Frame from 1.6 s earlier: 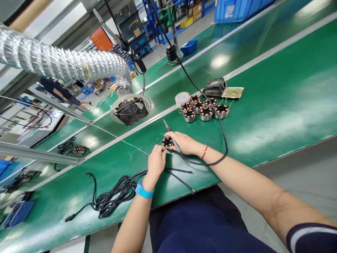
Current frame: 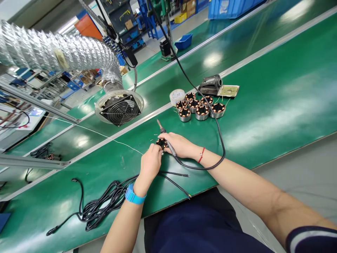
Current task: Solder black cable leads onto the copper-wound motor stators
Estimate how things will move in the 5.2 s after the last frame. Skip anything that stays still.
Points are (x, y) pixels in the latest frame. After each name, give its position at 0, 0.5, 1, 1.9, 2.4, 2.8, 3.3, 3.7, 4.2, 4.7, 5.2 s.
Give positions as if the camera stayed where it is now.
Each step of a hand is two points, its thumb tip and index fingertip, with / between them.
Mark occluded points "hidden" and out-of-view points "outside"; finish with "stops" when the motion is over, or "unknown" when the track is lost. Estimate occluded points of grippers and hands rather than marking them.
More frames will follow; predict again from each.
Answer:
grey soldering iron: (168, 143) (168, 144) (168, 143) (161, 148) (160, 147) (164, 143) (168, 137) (171, 137) (157, 147) (153, 142) (152, 148)
copper-wound motor stator: (162, 144) (162, 144) (160, 144) (153, 149) (155, 148) (157, 144) (154, 143) (154, 143) (154, 143) hidden hidden
bundled black power cable: (100, 202) (100, 202) (100, 202) (100, 202) (100, 202) (100, 202) (108, 197) (91, 176) (87, 174) (84, 172) (88, 170)
bundled black power cable: (104, 212) (104, 212) (104, 212) (104, 212) (104, 212) (104, 212) (111, 203) (97, 188) stops
thin silver solder wire: (113, 140) (116, 137) (105, 138) (99, 141) (103, 130) (97, 132) (54, 167) (91, 149) (97, 141) (95, 145) (97, 147)
left hand: (160, 150)/(161, 151) (164, 148)/(162, 151) (155, 151)/(153, 147) (144, 147)/(147, 149) (145, 141)/(148, 143) (140, 148)/(143, 145) (98, 208)/(103, 194) (130, 178)/(136, 172) (143, 154)/(146, 155) (139, 154)/(147, 153) (139, 150)/(143, 161)
right hand: (165, 149)/(158, 138) (166, 148)/(157, 139) (164, 152)/(156, 138) (157, 156)/(149, 143) (159, 152)/(150, 144) (163, 148)/(153, 139) (162, 141)/(158, 132) (164, 137)/(159, 130) (154, 149)/(145, 143) (145, 146)/(143, 139) (146, 152)/(141, 142)

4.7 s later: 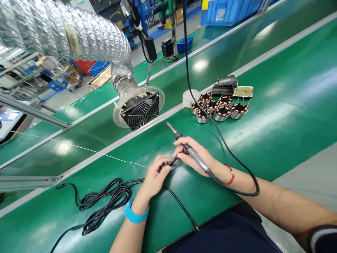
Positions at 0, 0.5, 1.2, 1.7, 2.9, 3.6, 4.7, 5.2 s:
grey soldering iron: (190, 150) (189, 156) (191, 153) (192, 147) (204, 155) (204, 155) (181, 152) (184, 151)
bundled black power cable: (99, 195) (105, 190) (102, 191) (104, 188) (111, 179) (111, 180) (102, 190) (101, 192)
thin silver solder wire: (111, 156) (112, 159) (106, 169) (107, 162) (113, 165) (114, 165) (105, 166) (112, 155)
left hand: (169, 164)/(173, 162) (165, 159)/(169, 171) (179, 162)/(176, 167) (171, 153)/(170, 156) (165, 154)/(165, 157) (166, 154)/(166, 156) (164, 152)/(163, 154) (168, 156)/(171, 158)
right hand: (178, 154)/(176, 146) (179, 161)/(174, 149) (180, 159)/(175, 149) (186, 147)/(179, 140) (187, 153)/(187, 152) (188, 153)/(188, 152) (173, 152)/(165, 143) (173, 151)/(168, 144)

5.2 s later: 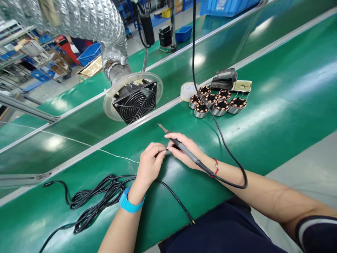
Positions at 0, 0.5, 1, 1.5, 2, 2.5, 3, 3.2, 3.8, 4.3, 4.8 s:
grey soldering iron: (182, 146) (183, 149) (199, 155) (211, 165) (209, 165) (204, 163) (186, 151) (186, 151) (184, 150) (185, 149) (182, 150)
bundled black power cable: (91, 192) (95, 189) (97, 187) (104, 182) (104, 182) (103, 183) (99, 187) (99, 188) stops
thin silver solder wire: (103, 151) (102, 160) (105, 160) (111, 157) (112, 159) (112, 160) (109, 161) (108, 161) (112, 155) (111, 152) (109, 159)
right hand: (170, 146)/(165, 138) (172, 146)/(164, 140) (183, 151)/(177, 144) (189, 158)/(187, 157) (188, 159)/(186, 158) (186, 157)/(181, 152) (174, 148)/(166, 140) (174, 147)/(167, 139) (174, 150)/(168, 139) (174, 149)/(169, 140) (172, 147)/(164, 140)

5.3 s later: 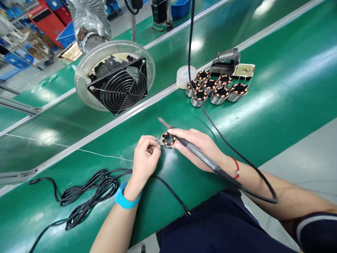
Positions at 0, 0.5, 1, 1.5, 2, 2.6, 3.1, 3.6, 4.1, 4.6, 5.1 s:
grey soldering iron: (193, 148) (210, 160) (209, 160) (195, 152) (181, 142) (174, 143) (174, 145) (175, 139) (233, 113) (192, 121) (176, 139)
copper-wound motor stator: (168, 139) (169, 139) (169, 139) (169, 139) (166, 140) (167, 143) (165, 141) (164, 139) (124, 131) stops
copper-wound motor stator: (199, 98) (199, 98) (199, 98) (199, 98) (199, 98) (199, 98) (199, 98) (199, 98) (199, 98) (185, 114) (165, 141)
thin silver solder wire: (96, 154) (100, 154) (102, 155) (99, 155) (95, 155) (83, 154) (88, 158) (85, 155) (47, 150) (79, 160) (79, 155)
left hand: (157, 146)/(159, 148) (157, 147)/(159, 149) (157, 147)/(159, 148) (157, 146)/(159, 148) (157, 146)/(159, 148) (153, 142)/(150, 147) (160, 140)/(158, 147) (151, 135)/(154, 141) (102, 132)/(110, 125) (164, 141)/(164, 145) (149, 140)/(150, 145)
right hand: (177, 144)/(167, 134) (187, 155)/(183, 153) (186, 155)/(183, 153) (177, 148)/(168, 139) (169, 137)/(160, 129) (169, 146)/(158, 137) (164, 144)/(158, 136) (166, 136)/(160, 128) (221, 112)/(215, 106) (188, 122)/(182, 118) (171, 146)/(159, 135)

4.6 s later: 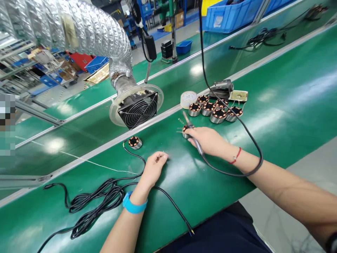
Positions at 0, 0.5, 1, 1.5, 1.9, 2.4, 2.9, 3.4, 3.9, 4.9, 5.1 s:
grey soldering iron: (194, 138) (180, 153) (179, 154) (179, 154) (182, 151) (184, 148) (190, 148) (187, 150) (186, 155) (185, 151) (191, 152)
copper-wound motor stator: (188, 131) (170, 153) (171, 155) (170, 154) (173, 150) (174, 148) (169, 149) stops
thin silver solder wire: (100, 165) (99, 161) (104, 158) (104, 165) (105, 162) (104, 161) (105, 158) (104, 161) (107, 162) (102, 168) (103, 168)
left hand: (169, 154)/(169, 158) (157, 152)/(157, 157) (164, 152)/(165, 157) (164, 150)/(166, 157) (171, 160)/(171, 164) (175, 218)/(179, 210) (168, 160)/(168, 162) (172, 163)/(164, 164) (169, 159)/(164, 165) (159, 157)/(158, 160) (157, 155)/(156, 157)
right hand: (191, 138)/(186, 134) (176, 159)/(166, 148) (173, 162)/(167, 149) (172, 160)/(168, 148) (174, 156)/(169, 144) (179, 153)/(170, 141) (177, 150)/(173, 137) (173, 153)/(171, 140) (170, 161)/(170, 145) (178, 150)/(171, 140) (176, 150)/(171, 141)

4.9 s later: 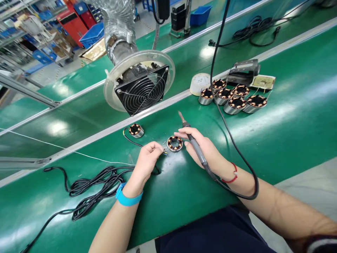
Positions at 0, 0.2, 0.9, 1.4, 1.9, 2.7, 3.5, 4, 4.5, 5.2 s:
grey soldering iron: (195, 145) (204, 147) (208, 155) (206, 152) (198, 153) (179, 150) (183, 150) (181, 149) (215, 169) (214, 170)
bundled black power cable: (96, 197) (97, 195) (100, 191) (100, 191) (99, 192) (90, 202) (88, 205) (92, 203) (97, 199) (100, 197)
thin silver solder wire: (97, 159) (99, 159) (101, 157) (100, 157) (100, 157) (94, 161) (94, 157) (97, 163) (101, 164) (103, 165)
left hand: (163, 149)/(161, 153) (161, 147)/(160, 149) (160, 146)/(159, 148) (159, 146)/(158, 148) (159, 146)/(158, 148) (160, 145)/(157, 146) (162, 151)/(164, 155) (162, 151)/(162, 155) stops
right hand: (185, 143)/(178, 131) (185, 143)/(179, 132) (186, 151)/(185, 149) (186, 148)/(185, 145) (179, 149)/(174, 134) (169, 148)/(162, 138) (169, 148)/(163, 138) (170, 145)/(162, 137) (190, 162)/(186, 158) (190, 163)/(185, 159)

